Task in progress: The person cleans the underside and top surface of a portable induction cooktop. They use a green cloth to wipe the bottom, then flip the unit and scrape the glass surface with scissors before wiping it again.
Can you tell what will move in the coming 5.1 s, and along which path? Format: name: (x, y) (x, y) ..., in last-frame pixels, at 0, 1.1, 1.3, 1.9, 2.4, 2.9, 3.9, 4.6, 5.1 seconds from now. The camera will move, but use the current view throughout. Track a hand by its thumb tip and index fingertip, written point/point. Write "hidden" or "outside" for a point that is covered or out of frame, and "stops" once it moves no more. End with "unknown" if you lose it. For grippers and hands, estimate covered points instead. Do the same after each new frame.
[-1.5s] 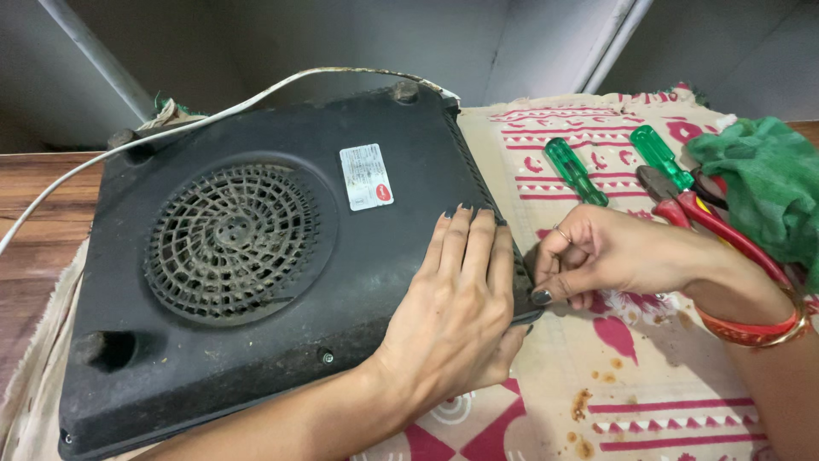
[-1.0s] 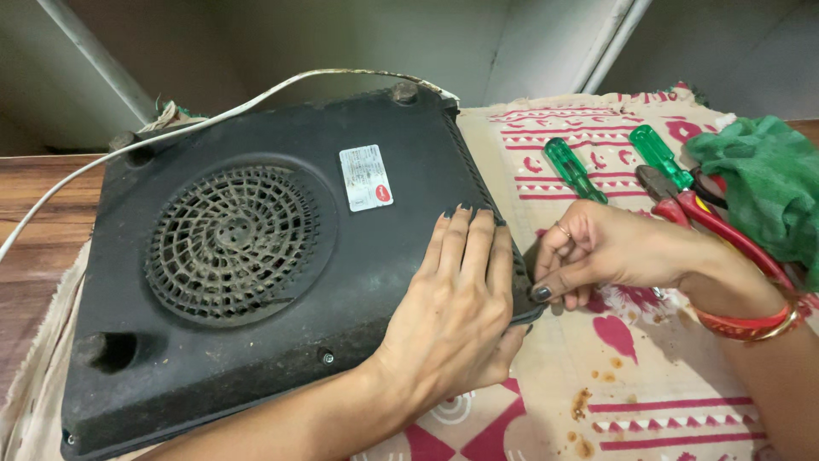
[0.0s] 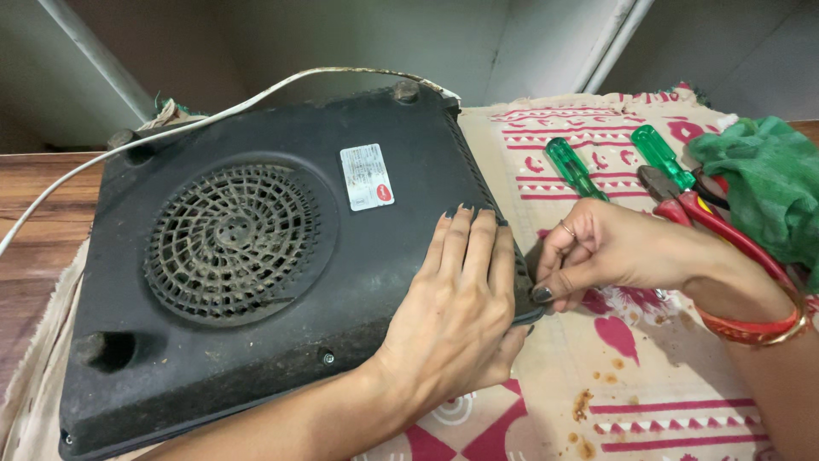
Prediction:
green-handled screwdriver: (594, 195) (594, 195) (594, 195) (597, 186) (622, 179) (609, 189) (608, 215) (623, 240) (630, 219)
left hand: (511, 332)/(494, 230) (512, 331)/(494, 231) (514, 332)/(494, 229) (514, 333)/(493, 226) (514, 327)/(495, 228) (515, 326)/(494, 227) (515, 335)/(492, 228) (511, 338)/(490, 230) (568, 293)/(527, 224)
right hand: (545, 294)/(537, 294) (541, 295)/(541, 297) (565, 240)/(554, 244) (590, 176)/(591, 148) (647, 170)/(784, 38) (627, 183)/(753, 42) (618, 229)/(625, 171) (583, 282)/(612, 225) (577, 248)/(615, 210)

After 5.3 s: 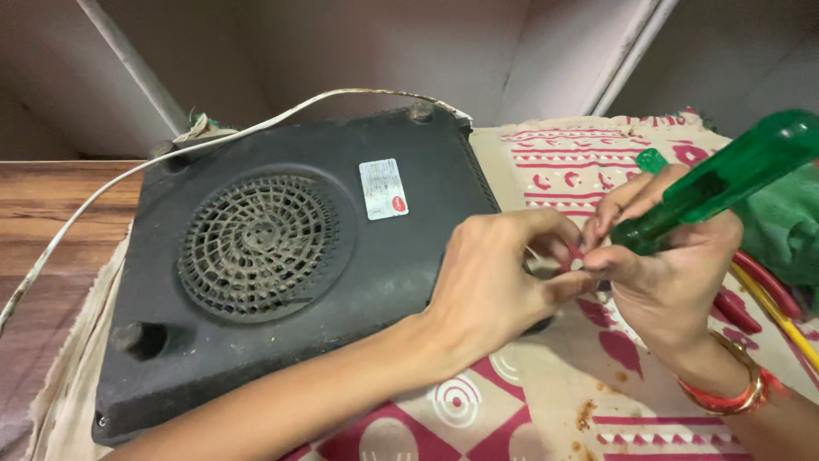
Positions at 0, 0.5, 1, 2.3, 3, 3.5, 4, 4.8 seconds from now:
green-handled screwdriver: (636, 233) (601, 225) (575, 223) (580, 232) (584, 249) (572, 241) (586, 244) (583, 246)
left hand: (582, 286)/(567, 253) (556, 278)/(575, 260) (544, 271)/(557, 253) (547, 288)/(544, 269) (554, 299)/(545, 275) (532, 293)/(559, 274) (542, 293)/(545, 274) (546, 294)/(537, 273)
right hand: (599, 258)/(622, 219) (608, 235)/(595, 197) (601, 239)/(564, 186) (582, 261)/(563, 206) (580, 281)/(570, 243) (586, 262)/(559, 217) (561, 277)/(575, 232) (566, 276)/(567, 224)

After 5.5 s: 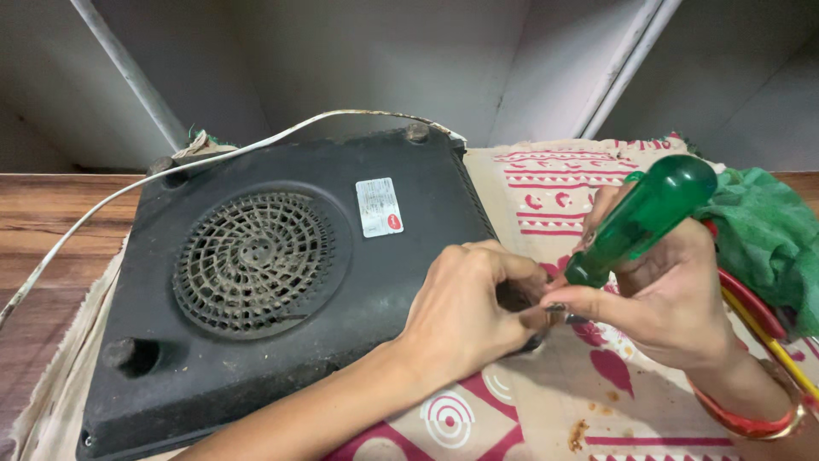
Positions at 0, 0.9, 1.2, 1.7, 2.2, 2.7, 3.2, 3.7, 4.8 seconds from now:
green-handled screwdriver: (589, 268) (584, 265) (575, 259) (574, 266) (582, 274) (574, 264) (585, 261) stops
left hand: (542, 315)/(546, 293) (538, 317)/(537, 298) (527, 309)/(555, 289) (541, 314)/(543, 289) (551, 324)/(555, 296) (527, 310)/(550, 290) (544, 311)/(548, 289) (552, 318)/(554, 289) (547, 311)/(550, 293)
right hand: (556, 296)/(589, 255) (548, 296)/(569, 255) (585, 270)/(562, 237) (559, 287)/(555, 246) (584, 294)/(588, 263) (574, 284)/(551, 241) (555, 287)/(556, 249) (569, 279)/(573, 241) (549, 277)/(581, 226)

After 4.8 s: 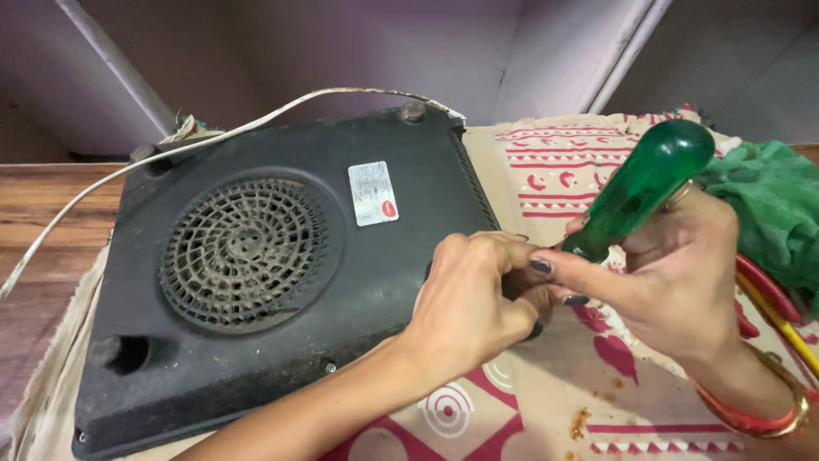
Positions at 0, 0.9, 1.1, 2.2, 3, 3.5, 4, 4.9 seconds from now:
green-handled screwdriver: (586, 243) (575, 240) (579, 246) (566, 240) (569, 235) (574, 246) (572, 232) (569, 243)
left hand: (548, 297)/(551, 278) (545, 295)/(549, 278) (543, 296)/(561, 279) (546, 289)/(552, 279) (543, 295)/(537, 280) (532, 294)/(554, 275) (523, 294)/(553, 278) (530, 293)/(551, 274)
right hand: (550, 262)/(583, 208) (580, 255)/(556, 205) (579, 265)/(559, 217) (575, 252)/(556, 205) (562, 251)/(575, 209) (579, 252)/(559, 223) (557, 244)/(559, 202) (594, 212)/(611, 131)

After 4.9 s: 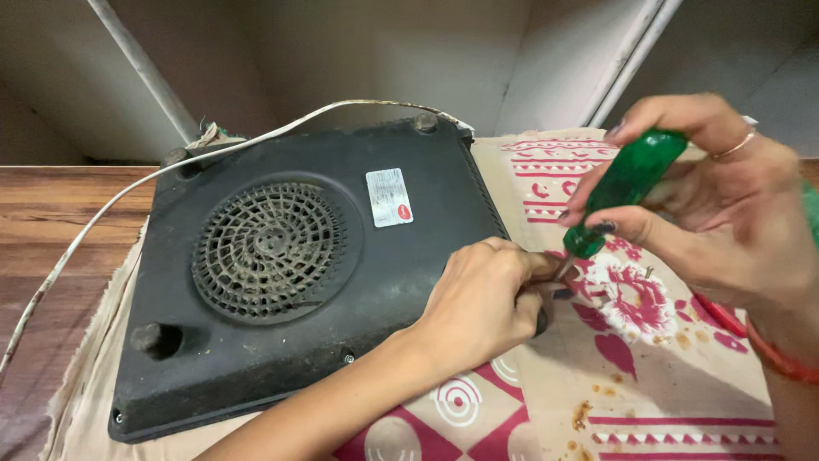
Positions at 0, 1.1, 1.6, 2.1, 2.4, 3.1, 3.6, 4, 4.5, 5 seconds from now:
green-handled screwdriver: (586, 237) (552, 248) stops
green cloth: (811, 211) (811, 211) (811, 211) (811, 211) (811, 211) (811, 211) (811, 211) (811, 211) (647, 170) (526, 139)
left hand: (538, 291)/(559, 273) (150, 161)/(131, 198) (217, 198)/(191, 192) (220, 169)/(183, 131) stops
right hand: (603, 213)/(620, 137) (629, 261)/(611, 230) (672, 280)/(655, 264) (474, 290)/(459, 283) (467, 300)/(459, 265) (489, 304)/(472, 265) (445, 354)/(411, 296) (462, 345)/(434, 276) unknown

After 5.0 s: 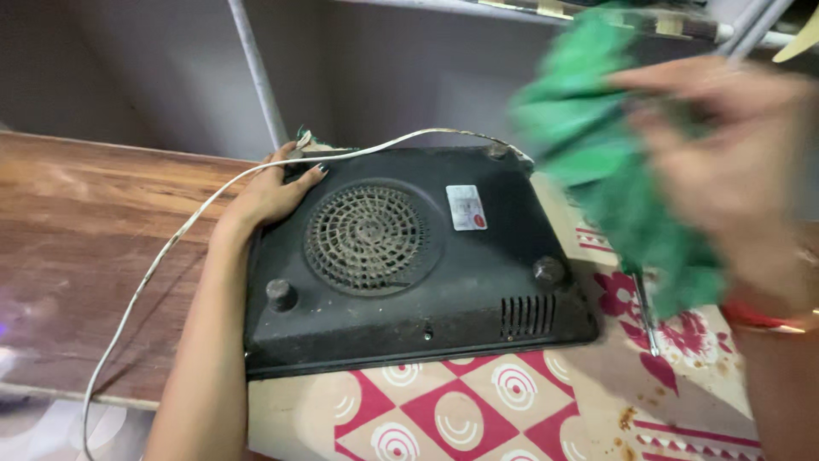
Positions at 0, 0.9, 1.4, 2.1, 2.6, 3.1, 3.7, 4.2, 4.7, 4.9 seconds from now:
green cloth: (614, 173) (466, 218) (451, 228) (443, 236) (460, 219) (513, 216) (720, 242) (758, 277) (787, 287) (787, 287)
left hand: (320, 173)/(292, 141) (319, 176)/(297, 141) (319, 176)/(293, 137) (319, 171)/(295, 142) (317, 172)/(297, 144) (320, 171)/(296, 144) (313, 173)/(292, 145) (307, 203)/(272, 176) (293, 223)/(266, 231) (287, 222)/(269, 237)
right hand: (613, 110)/(601, 71) (392, 206)/(353, 182) (378, 221)/(345, 198) (400, 264)/(348, 251) (405, 241)/(354, 221) (480, 165)/(437, 146) (718, 220)/(688, 188) (770, 238)/(784, 206) (529, 220)/(550, 210) (540, 218)/(530, 224)

